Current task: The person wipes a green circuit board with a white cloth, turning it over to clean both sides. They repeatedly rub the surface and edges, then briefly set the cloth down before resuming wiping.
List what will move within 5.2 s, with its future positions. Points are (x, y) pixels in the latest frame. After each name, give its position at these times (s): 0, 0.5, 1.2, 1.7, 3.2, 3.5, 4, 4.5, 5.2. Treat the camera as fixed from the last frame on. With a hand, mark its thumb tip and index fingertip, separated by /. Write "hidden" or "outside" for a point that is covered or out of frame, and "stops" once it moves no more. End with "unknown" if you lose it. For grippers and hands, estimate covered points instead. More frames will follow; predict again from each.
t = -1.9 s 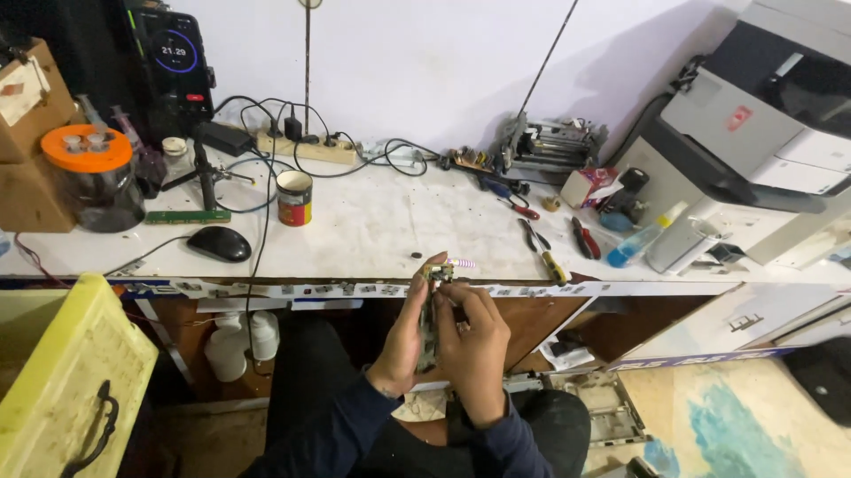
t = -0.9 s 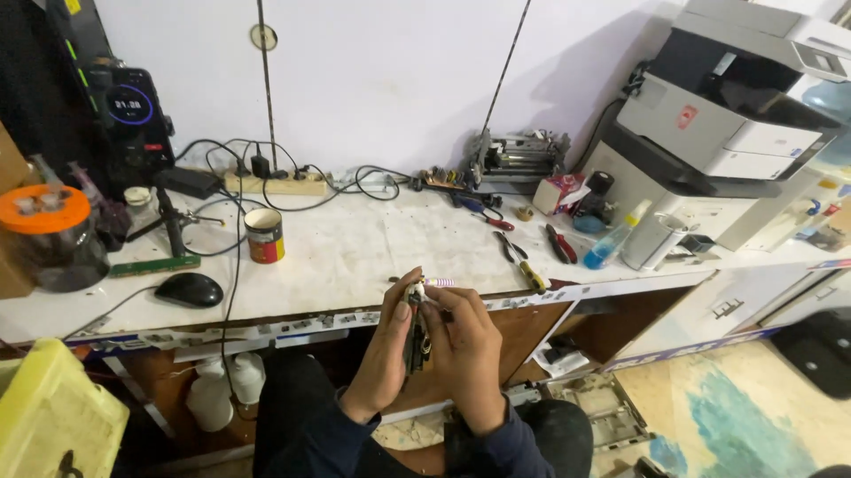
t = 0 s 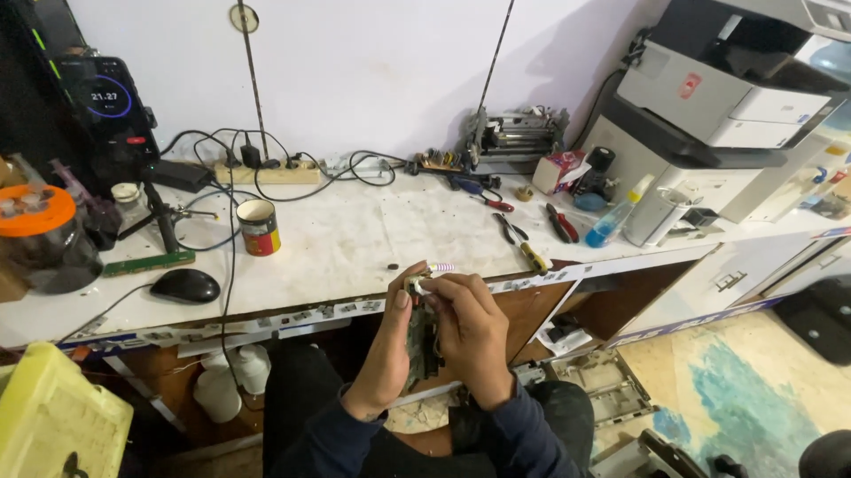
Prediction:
green circuit board: (420, 332) (417, 329) (407, 327) (403, 329) (411, 317) (400, 314) (402, 310) (405, 313) (408, 317)
small crumpled white tissue wad: (422, 285) (457, 280) (456, 284) (446, 277) (410, 294) (402, 292) (459, 293) (444, 297) (420, 284)
left hand: (404, 296)/(429, 262) (396, 297)/(425, 261) (378, 290)/(420, 262) (370, 291)/(410, 256) (387, 294)/(415, 259) (373, 285)/(404, 253) (363, 278)/(399, 242) (366, 279)/(391, 244) (371, 283)/(392, 249)
right hand: (436, 294)/(427, 283) (466, 285)/(459, 270) (467, 299)/(462, 288) (457, 290)/(458, 279) (416, 307)/(417, 296) (408, 308)/(405, 302) (470, 300)/(461, 285) (436, 308)/(447, 284) (425, 287)/(417, 270)

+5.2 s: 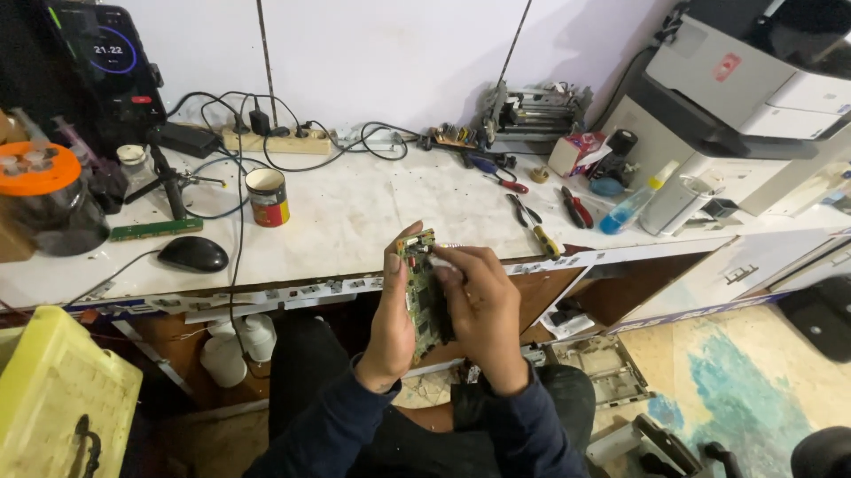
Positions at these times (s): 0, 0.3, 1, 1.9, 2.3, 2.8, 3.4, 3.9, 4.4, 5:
green circuit board: (424, 296) (427, 300) (426, 298) (420, 295) (419, 299) (422, 292) (415, 281) (424, 281) (420, 278) (391, 249)
small crumpled white tissue wad: (437, 263) (444, 271) (437, 266) (482, 256) (447, 270) (458, 260) (449, 261) (455, 249) (491, 248) (435, 310)
left hand: (388, 260)/(409, 225) (393, 264)/(417, 229) (393, 265)/(419, 228) (377, 260)/(416, 225) (383, 262)/(415, 235) (391, 255)/(429, 227) (382, 259)/(406, 238) (382, 257)/(413, 244) (379, 235)/(423, 212) (336, 243)/(357, 193)
right hand: (442, 266)/(436, 248) (439, 275)/(434, 260) (441, 275)/(441, 259) (465, 269)/(476, 250) (445, 276)/(446, 262) (455, 269)/(459, 257) (443, 262)/(443, 252) (454, 259)/(453, 238) (482, 245)/(481, 237) (451, 301)/(430, 292)

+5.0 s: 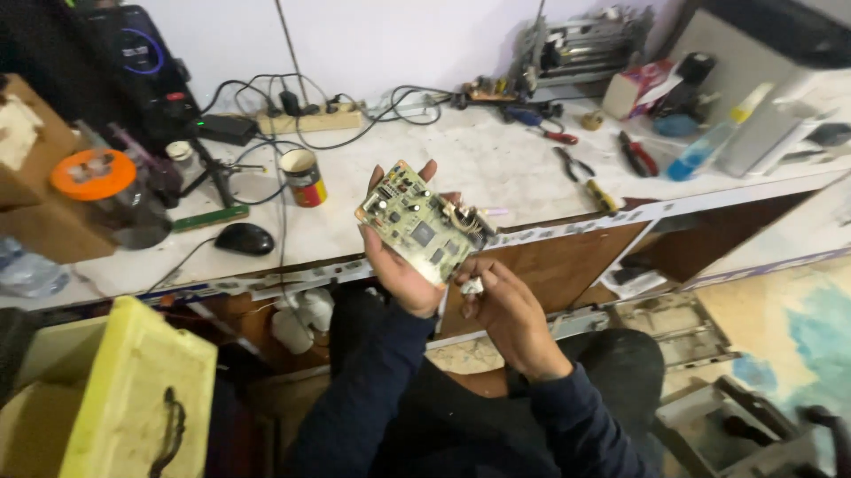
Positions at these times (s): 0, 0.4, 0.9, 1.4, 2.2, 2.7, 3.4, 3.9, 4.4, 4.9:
green circuit board: (420, 224) (441, 229) (461, 222) (458, 227) (451, 166) (379, 165) (379, 168) (383, 174) (382, 172) (372, 167)
small crumpled white tissue wad: (472, 285) hidden hidden hidden (484, 159) (553, 195) (505, 194) (483, 193) (462, 208) (486, 207)
purple striped toothbrush: (489, 211) (489, 211) (489, 211) (489, 211) (489, 211) (489, 211) (489, 211) (489, 211) (489, 211) (472, 211)
left hand: (362, 224)/(380, 169) (399, 242)/(399, 180) (422, 239)/(401, 184) (466, 251)/(396, 183) (464, 185)/(436, 147) (388, 177)/(355, 145) (378, 179)/(352, 147) (387, 187)/(362, 156) (384, 183)/(362, 152) (363, 168)/(362, 152)
right hand: (489, 275)/(467, 266) (493, 244)/(481, 251) (524, 212)/(512, 226) (531, 230)/(501, 227) (470, 155)/(474, 153) (537, 186)/(543, 182) (501, 183)/(501, 178) (480, 178)/(477, 178) (458, 190)/(453, 193) (477, 220)/(470, 195)

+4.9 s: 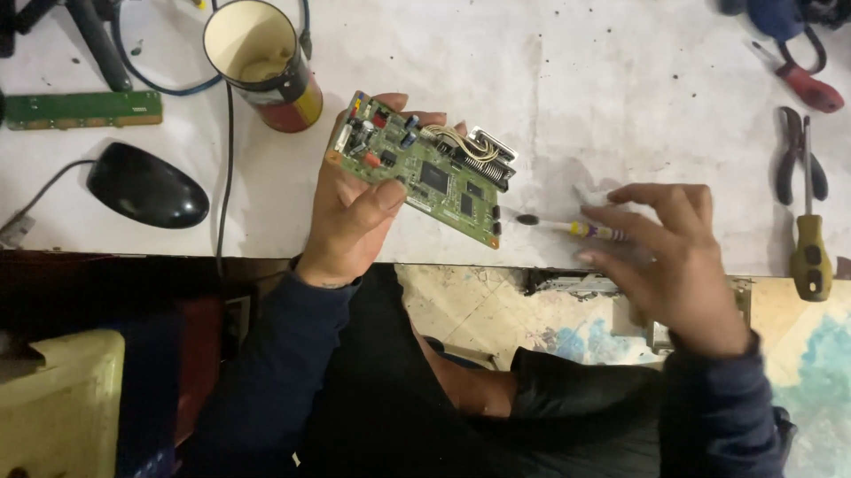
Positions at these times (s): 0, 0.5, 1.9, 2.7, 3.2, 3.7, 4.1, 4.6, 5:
green circuit board: (420, 173) (430, 172) (443, 177) (440, 174) (449, 173) (454, 172) (658, 223) (716, 151) (696, 154)
small crumpled white tissue wad: (593, 197) (593, 197) (493, 238) hidden hidden hidden hidden hidden hidden
purple striped toothbrush: (576, 228) (725, 169) (744, 189) stops
left hand: (396, 185)/(405, 106) (413, 187)/(413, 108) (423, 198)/(428, 119) (412, 191)/(412, 98) (429, 185)/(438, 107) (428, 190)/(396, 86) (614, 217)/(595, 195) (429, 240)/(445, 163) (421, 238)/(438, 164)
right hand: (583, 266)/(590, 214) (734, 179)/(747, 182) (545, 253)/(509, 238) outside outside unknown

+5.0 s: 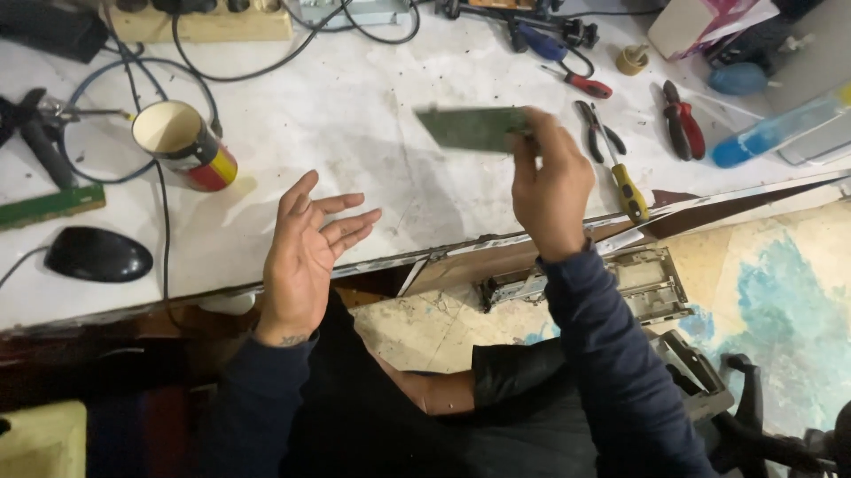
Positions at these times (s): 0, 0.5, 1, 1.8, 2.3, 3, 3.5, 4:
green circuit board: (473, 129) (480, 136) (486, 138) (509, 128) (449, 150) (357, 173) (340, 179) (345, 184)
yellow-handled screwdriver: (621, 174) (621, 174) (621, 174) (621, 174) (621, 174) (621, 174) (626, 173) (670, 143)
left hand: (302, 212)/(316, 174) (302, 206)/(315, 173) (298, 201)/(311, 175) (426, 187)/(422, 146) (441, 166)/(403, 61) (312, 172)/(351, 105) (311, 178)/(320, 128) (319, 182)/(332, 140)
right hand: (520, 134)/(525, 116) (525, 139)/(528, 118) (525, 143)/(531, 123) (567, 150)/(573, 129) (507, 196)/(499, 189) (512, 217)/(527, 183) (613, 164)/(635, 157) (652, 141)/(665, 147)

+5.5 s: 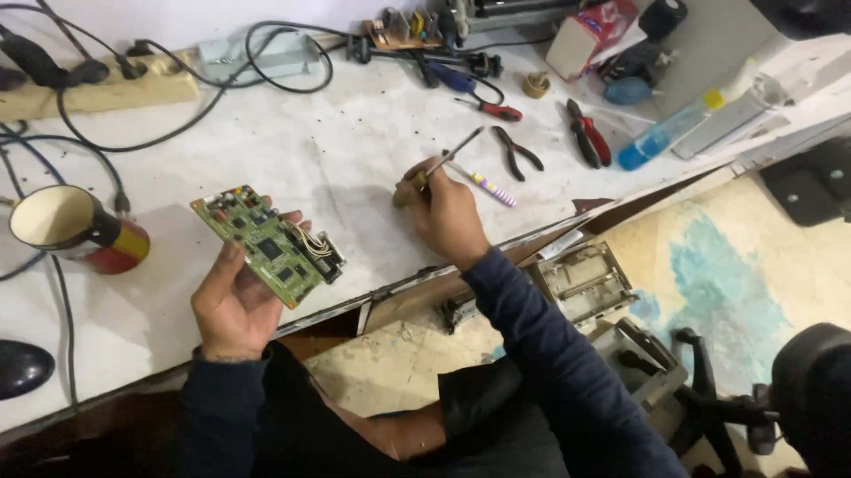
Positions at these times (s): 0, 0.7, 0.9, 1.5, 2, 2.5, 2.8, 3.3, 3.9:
green circuit board: (263, 244) (282, 253) (283, 247) (293, 245) (292, 249) (341, 270) (338, 285) (333, 255) (335, 247)
yellow-handled screwdriver: (428, 173) (562, 176) (562, 166) (556, 181) stops
flat white tissue sheet: (625, 37) (625, 37) (625, 37) (638, 10) (592, 95) (437, 317) (465, 303) (387, 286) (390, 270)
pink and white tissue box: (590, 40) (590, 40) (590, 40) (590, 40) (581, 39) (579, 62) stops
left hand: (239, 258)/(255, 213) (251, 248)/(265, 205) (261, 250)/(270, 201) (267, 236)/(293, 206) (271, 257)/(287, 207) (287, 247)/(349, 211) (273, 263)/(349, 227) (298, 268)/(344, 235) (306, 271)/(345, 238)
right hand: (403, 190)/(409, 181) (558, 175)/(564, 152) (564, 157)/(576, 148) (606, 26)/(608, 38) (576, 120)/(590, 125) (447, 299)/(467, 249) (495, 281)/(500, 270) (356, 365)/(353, 286) (361, 345)/(354, 274)

